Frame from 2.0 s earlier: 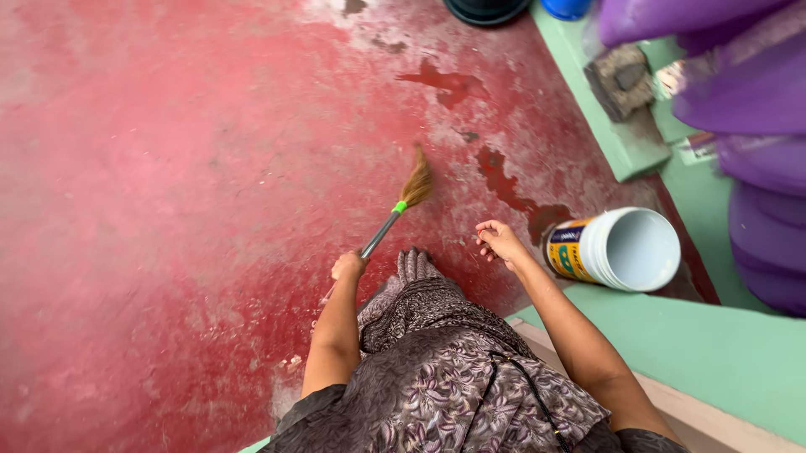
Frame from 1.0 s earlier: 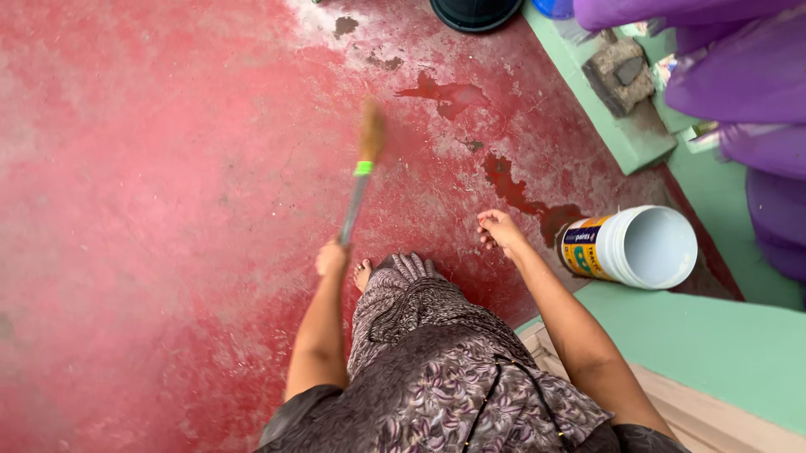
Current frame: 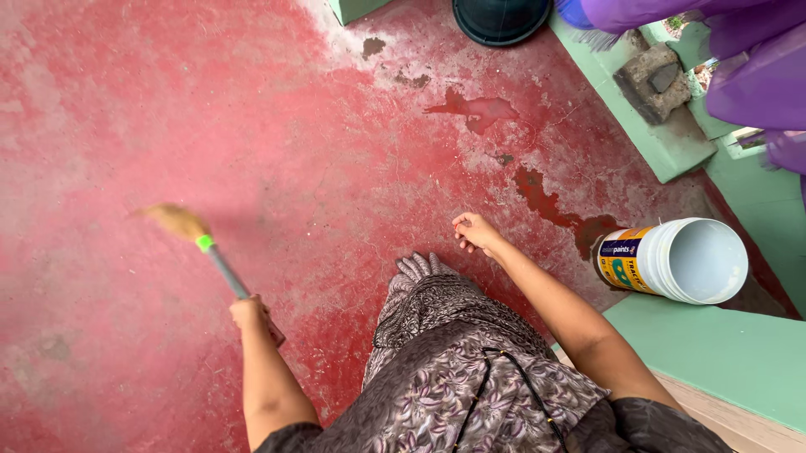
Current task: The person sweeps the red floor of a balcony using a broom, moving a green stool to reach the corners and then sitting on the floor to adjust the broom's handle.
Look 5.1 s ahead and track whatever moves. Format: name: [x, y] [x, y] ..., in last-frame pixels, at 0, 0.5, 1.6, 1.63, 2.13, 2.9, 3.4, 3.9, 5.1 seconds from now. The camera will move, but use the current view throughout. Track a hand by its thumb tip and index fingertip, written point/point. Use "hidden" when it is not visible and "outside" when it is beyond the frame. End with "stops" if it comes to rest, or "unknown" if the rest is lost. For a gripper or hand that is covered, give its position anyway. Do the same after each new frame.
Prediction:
grass broom with grey and pink handle: [209, 249] [435, 210] [584, 78] [598, 81] [656, 186] [464, 106] [458, 79] [473, 67] [323, 86]
left hand: [258, 293]/[254, 296] [399, 266]/[394, 263] [576, 157]/[577, 166] [584, 160]/[585, 168] [525, 145]/[521, 149] [396, 218]/[398, 215] [347, 246]/[348, 245] [346, 248]/[346, 249] [376, 209]/[372, 207]
right hand: [457, 227]/[454, 225] [467, 206]/[465, 205] [584, 156]/[576, 152] [589, 158]/[581, 153] [622, 172]/[624, 174] [498, 151]/[495, 144] [501, 148]/[494, 132] [483, 112]/[483, 114] [411, 90]/[392, 84]

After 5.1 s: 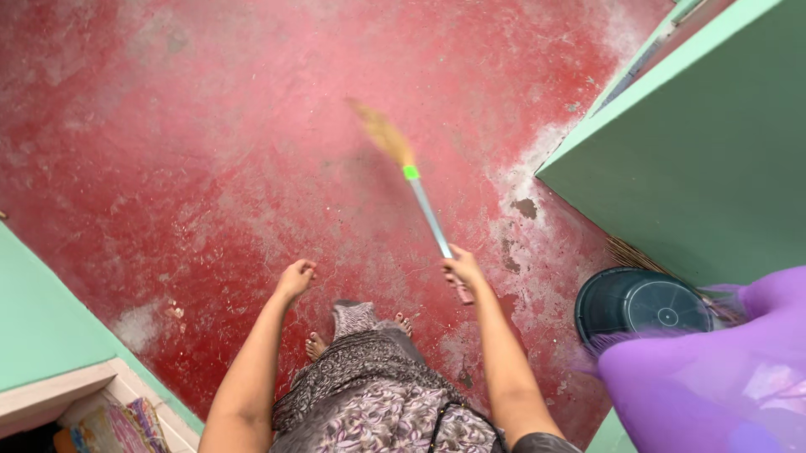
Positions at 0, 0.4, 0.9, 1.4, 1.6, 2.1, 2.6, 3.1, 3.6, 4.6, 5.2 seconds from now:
grass broom with grey and pink handle: [414, 181] [474, 264] [230, 187] [366, 267] [284, 253] [296, 165] [236, 225] [270, 206] [132, 215] [87, 140] [116, 194]
left hand: [314, 267]/[318, 263] [253, 291]/[258, 287] [162, 282]/[169, 278] [157, 300]/[165, 294] [168, 301]/[176, 296] [200, 308]/[205, 302] [192, 325]/[196, 318] [184, 318]/[190, 313] [107, 345]/[113, 338] [73, 356]/[78, 351] [76, 302]/[80, 298]
right hand: [442, 264]/[447, 244] [446, 279]/[448, 284] [276, 241]/[277, 241] [348, 283]/[347, 286] [288, 271]/[294, 279] [326, 216]/[327, 221] [276, 228]/[269, 234] [310, 248]/[311, 249] [179, 238]/[179, 241] [143, 186]/[145, 185] [148, 171]/[154, 178]

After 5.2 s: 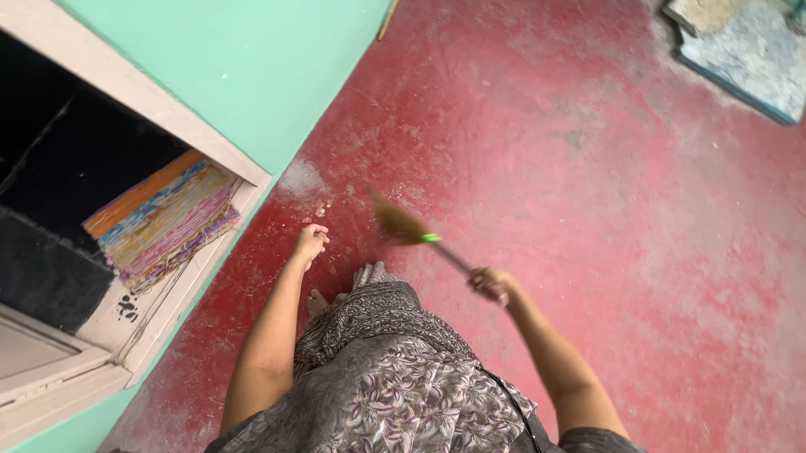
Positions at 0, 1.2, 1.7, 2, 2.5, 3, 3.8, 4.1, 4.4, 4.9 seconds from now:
grass broom with grey and pink handle: [435, 242] [452, 127] [333, 159] [402, 87] [410, 67] outside [516, 60] [554, 52] [501, 191] [459, 134]
left hand: [326, 231]/[331, 228] [293, 198]/[297, 197] [322, 138]/[327, 137] [327, 124]/[330, 124] [356, 103]/[358, 104] [352, 100]/[353, 101] [415, 54]/[419, 55] [412, 28]/[417, 32] [416, 34]/[419, 41] [427, 60]/[431, 67]
right hand: [463, 270]/[458, 274] [446, 162]/[447, 166] [383, 173]/[388, 178] [436, 102]/[436, 102] [450, 111]/[445, 113] [476, 22]/[467, 30] [527, 92]/[525, 99] [503, 122]/[519, 120] [454, 209]/[458, 212] [417, 137]/[420, 139]

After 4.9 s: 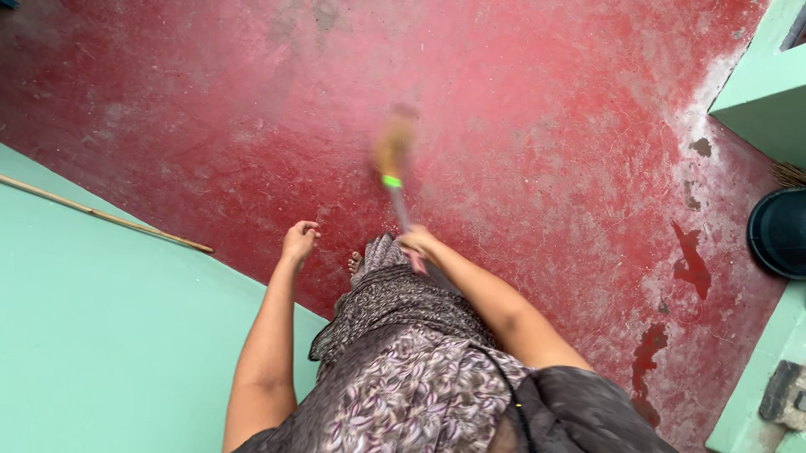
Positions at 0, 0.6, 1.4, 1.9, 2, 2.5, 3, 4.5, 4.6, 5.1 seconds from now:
grass broom with grey and pink handle: [394, 190] [535, 171] [463, 164] [608, 215] [583, 205] [370, 92] [628, 119] outside outside outside
left hand: [315, 227]/[319, 222] [381, 220]/[384, 215] [426, 204]/[429, 200] [389, 168]/[392, 167] [366, 164]/[369, 162] [333, 129]/[337, 126] [362, 80]/[366, 80] outside outside outside
right hand: [400, 237]/[399, 233] [534, 237]/[532, 233] [497, 238]/[493, 223] [560, 236]/[563, 235] [535, 222]/[537, 222] [420, 169]/[414, 155] [582, 147]/[583, 148] outside outside outside

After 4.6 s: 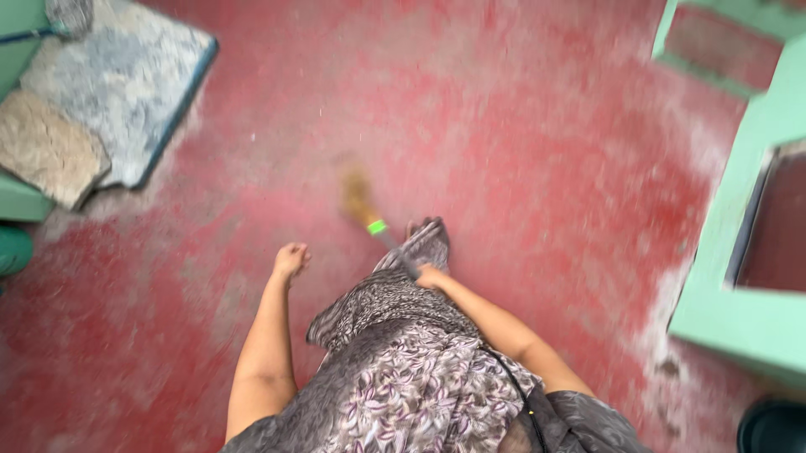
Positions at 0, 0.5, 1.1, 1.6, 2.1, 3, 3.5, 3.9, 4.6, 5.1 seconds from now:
grass broom with grey and pink handle: [382, 234] [418, 73] [366, 9] outside outside outside outside outside outside outside
left hand: [306, 246]/[308, 247] [300, 179]/[301, 184] [247, 23]/[244, 23] outside outside outside outside outside outside outside
right hand: [414, 281]/[411, 276] [457, 128]/[453, 123] [390, 46]/[393, 48] outside outside outside outside outside outside outside

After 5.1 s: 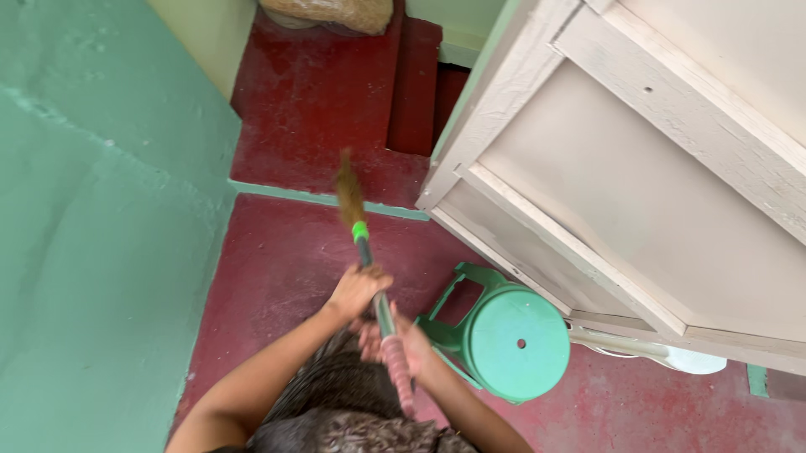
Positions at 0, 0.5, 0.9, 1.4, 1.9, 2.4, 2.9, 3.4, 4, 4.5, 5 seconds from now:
grass broom with grey and pink handle: [363, 243] [401, 221] [288, 215] [340, 168] [321, 74] [290, 122] [286, 171] [275, 233] [284, 311] [242, 280] [269, 299]
left hand: [372, 295]/[381, 290] [315, 247]/[336, 229] [257, 235]/[264, 227] [239, 230]/[237, 213] [285, 179]/[279, 169] [336, 221]/[340, 212] [344, 283]/[334, 274] [378, 314]/[364, 309] [378, 306]/[333, 301] [321, 245]/[311, 242] [299, 197]/[296, 206]
right hand: [393, 306]/[369, 309] [388, 251]/[388, 255] [332, 262]/[334, 250] [351, 208]/[356, 206] [364, 110]/[360, 109] [343, 114]/[337, 110] [321, 172]/[324, 171] [319, 197]/[318, 199] [318, 254]/[315, 257] [253, 254]/[251, 251] [211, 238]/[216, 265]

